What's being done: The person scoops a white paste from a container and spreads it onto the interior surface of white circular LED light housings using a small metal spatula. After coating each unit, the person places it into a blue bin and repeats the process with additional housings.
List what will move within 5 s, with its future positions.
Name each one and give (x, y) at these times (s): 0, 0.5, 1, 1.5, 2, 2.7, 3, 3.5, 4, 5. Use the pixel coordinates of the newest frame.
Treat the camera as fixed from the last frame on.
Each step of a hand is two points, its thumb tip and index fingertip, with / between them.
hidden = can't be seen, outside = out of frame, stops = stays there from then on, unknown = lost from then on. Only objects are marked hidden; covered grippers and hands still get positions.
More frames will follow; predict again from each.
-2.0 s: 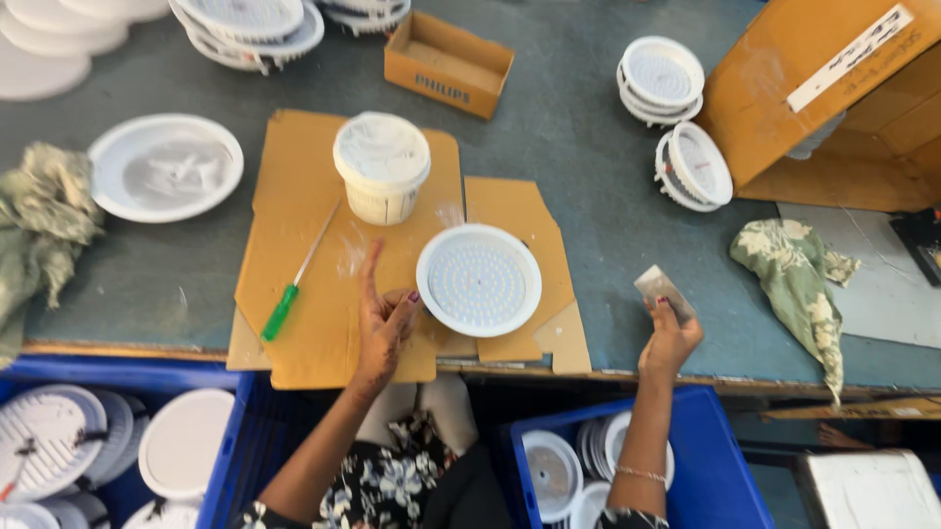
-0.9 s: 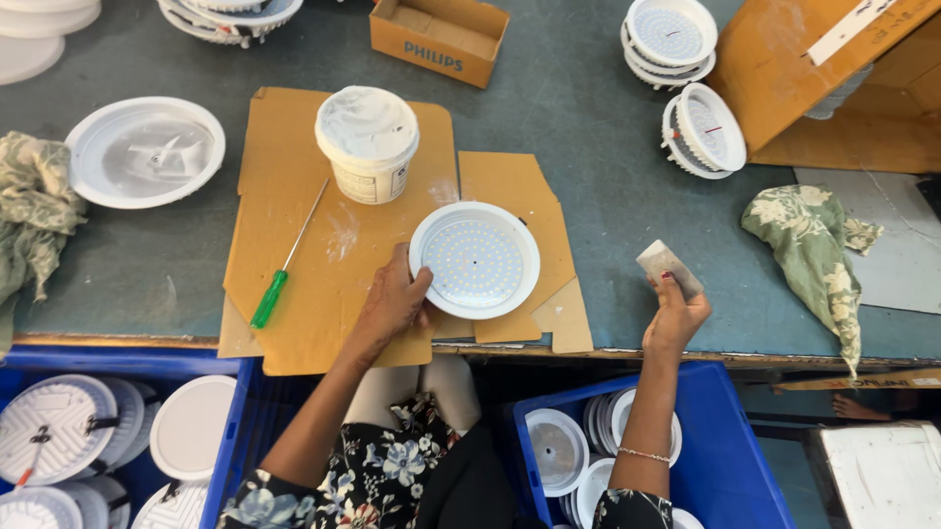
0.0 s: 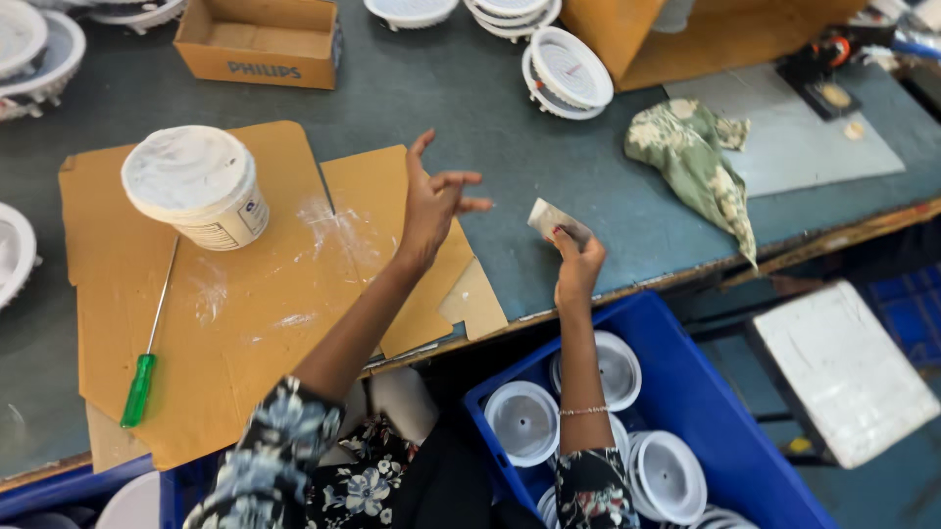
small metal spatula: (557, 225) (541, 213) (549, 202) (545, 212) (539, 221) (502, 286) (474, 230) (496, 213) (485, 251) (486, 244)
left hand: (456, 170)/(430, 136) (439, 267)/(437, 225) (458, 270)/(461, 249) (552, 249)/(548, 250) (544, 258)/(545, 255) (507, 311)/(506, 311) (480, 248)/(482, 254) (489, 223)/(490, 228) (480, 256)/(483, 259) (478, 250)/(481, 251)
right hand: (558, 230)/(561, 221) (539, 211)/(541, 203) (559, 198)/(550, 192) (580, 219)/(556, 219) (576, 233)/(555, 249) (544, 283)/(542, 268) (527, 287)/(523, 278) (646, 125)/(636, 128) outside outside

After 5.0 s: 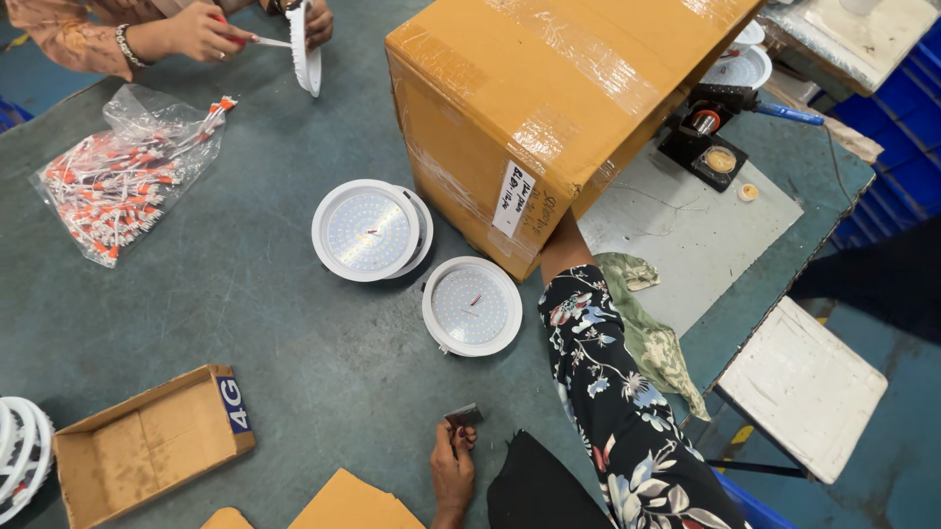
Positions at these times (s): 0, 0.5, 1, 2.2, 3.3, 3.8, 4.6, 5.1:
small metal spatula: (463, 417) (466, 414) (456, 404) (437, 409) (447, 400) (445, 380) (349, 499) outside
stack of round LED boards: hidden hidden (625, 317) (510, 476) stops
stack of round LED boards: hidden hidden hidden hidden (576, 194) (625, 439) (524, 435) (531, 487)
left hand: (459, 430)/(462, 425) (462, 426)/(465, 422) (454, 419)/(455, 414) (441, 427)/(441, 427) (449, 416)/(450, 416) (447, 395)/(447, 393) (381, 522)/(377, 514) outside
right hand: (517, 97)/(504, 98) (559, 153)/(543, 151) (637, 318)/(636, 300) (558, 185)/(545, 179) (593, 179)/(592, 168) (650, 440)/(651, 413) (543, 414)/(550, 399) (512, 512)/(503, 495)

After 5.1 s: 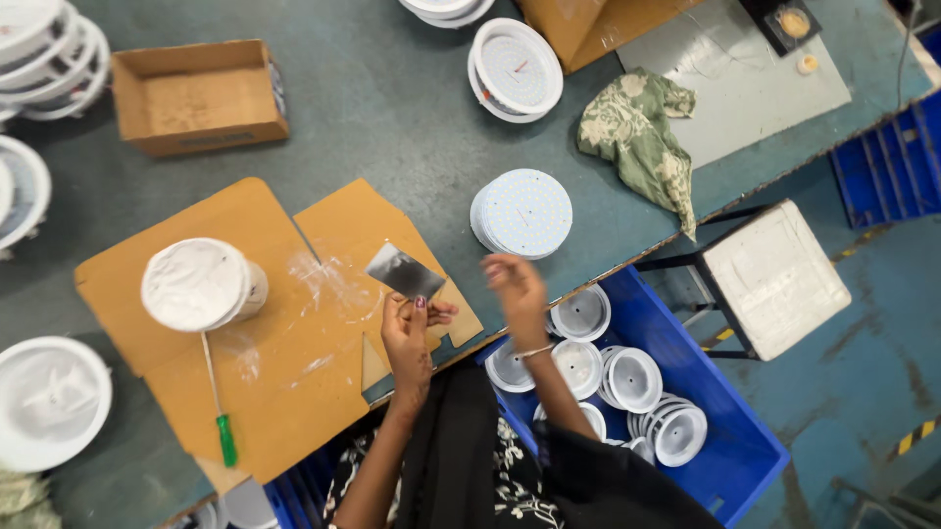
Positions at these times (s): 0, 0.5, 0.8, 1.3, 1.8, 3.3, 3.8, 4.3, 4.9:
small metal spatula: (404, 273) (430, 299) (494, 307) (684, 382) (628, 376) (392, 277) (396, 264) (396, 257) (367, 256)
empty white round housing: hidden hidden hidden hidden (618, 448) (368, 295) (352, 305) (353, 305) (331, 297)
left hand: (420, 297)/(419, 296) (420, 335)/(423, 323) (317, 365)/(316, 354) (264, 326)/(266, 314) (258, 336)/(260, 336) (285, 324)/(317, 287) (327, 315)/(324, 281) (322, 311)/(326, 282) (290, 313)/(299, 291)
right hand: (495, 272)/(491, 260) (440, 310)/(434, 308) (499, 322)/(496, 309) (686, 382)/(684, 378) (630, 365)/(626, 360) (407, 285)/(401, 273) (409, 268)/(398, 265) (412, 262)/(404, 263) (385, 262)/(381, 255)

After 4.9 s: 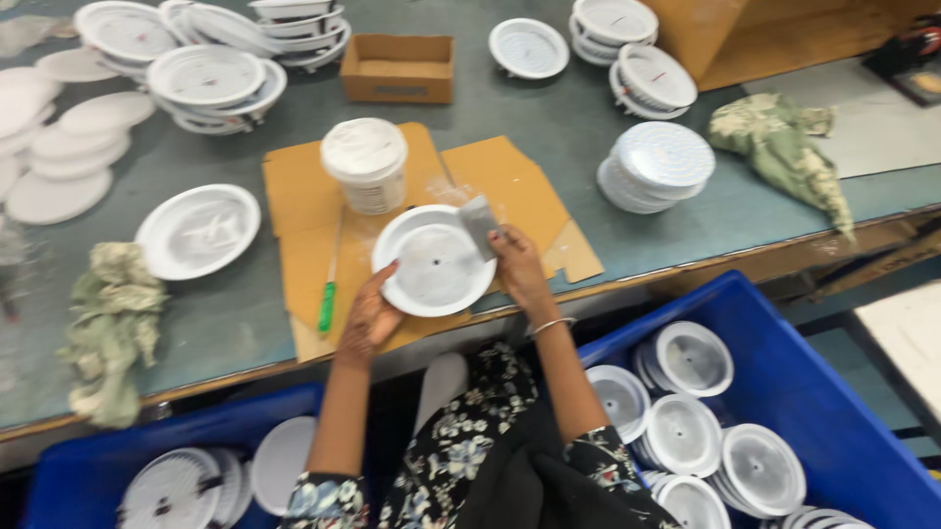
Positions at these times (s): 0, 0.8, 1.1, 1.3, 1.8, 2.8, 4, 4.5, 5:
small metal spatula: (479, 226) (454, 236) (466, 233) (472, 230) (522, 209) (388, 146) (409, 126) (451, 144) (440, 254)
empty white round housing: (435, 260) (410, 268) (422, 272) (434, 276) (448, 265) stops
left hand: (393, 267)/(405, 257) (361, 268)/(374, 257) (372, 262)/(386, 254) (381, 259)/(396, 252) (405, 257)/(415, 248) (412, 254)/(423, 245) (407, 255)/(419, 242) (401, 247)/(415, 235) (388, 250)/(413, 237)
right hand: (495, 236)/(492, 230) (466, 245)/(456, 235) (478, 239)/(467, 235) (487, 236)/(477, 235) (529, 215)/(523, 213) (393, 149)/(381, 141) (410, 125)/(405, 113) (463, 147)/(452, 136) (470, 273)/(440, 248)

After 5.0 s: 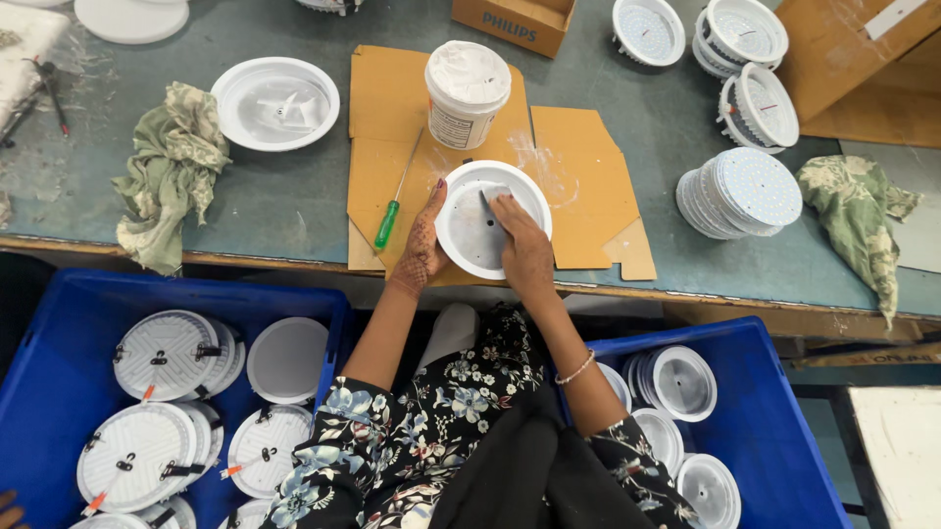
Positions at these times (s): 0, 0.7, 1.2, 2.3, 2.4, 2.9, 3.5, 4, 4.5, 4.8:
small metal spatula: (490, 206) (547, 218) (546, 198) (551, 241) (537, 233) (514, 274) (522, 277) (515, 242) (519, 257) (525, 261)
empty white round housing: (491, 220) (502, 226) (516, 230) (515, 220) (514, 221) (522, 228) (518, 230) stops
left hand: (438, 185)/(463, 180) (476, 206)/(472, 183) (514, 202)/(504, 187) (510, 164)/(508, 164) (513, 170)/(508, 171) (516, 198)/(504, 190) (504, 198)/(495, 191) (494, 191)/(487, 186) stops
right hand: (511, 234)/(493, 201) (551, 222)/(553, 216) (538, 201)/(538, 181) (553, 247)/(544, 225) (546, 242)/(536, 221) (509, 283)/(513, 255) (521, 281)/(513, 260) (514, 244)/(505, 223) (516, 259)/(509, 238) (519, 264)/(514, 246)

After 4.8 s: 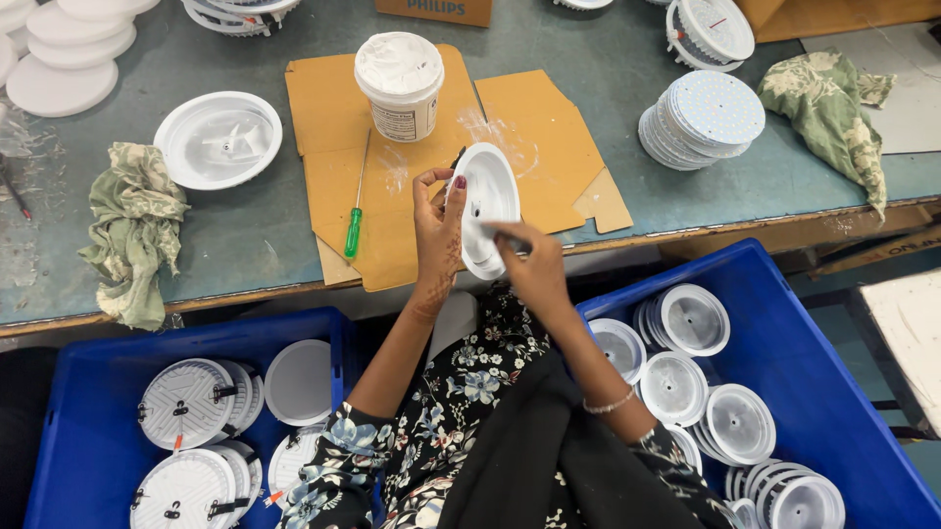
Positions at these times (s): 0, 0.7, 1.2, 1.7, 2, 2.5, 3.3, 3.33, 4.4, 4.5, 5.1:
small metal spatula: (506, 238) (513, 203) (480, 228) (477, 239) (519, 263) (493, 262) (512, 273) (518, 267) (604, 200) (644, 211) (748, 274)
left hand: (459, 181)/(451, 176) (456, 195)/(448, 186) (453, 194)/(446, 184) (453, 191)/(449, 180) (458, 189)/(454, 181) (460, 197)/(453, 187) (445, 193)/(441, 186) (445, 193)/(441, 185) (480, 157)/(453, 124) (553, 150)/(530, 108) (719, 150)/(707, 53)
right hand: (501, 242)/(491, 226) (508, 204)/(511, 201) (481, 226)/(472, 204) (483, 244)/(465, 220) (523, 265)/(502, 245) (491, 268)/(491, 230) (509, 268)/(494, 249) (513, 261)/(501, 242) (621, 206)/(616, 200) (660, 218)/(657, 213) (762, 281)/(761, 272)

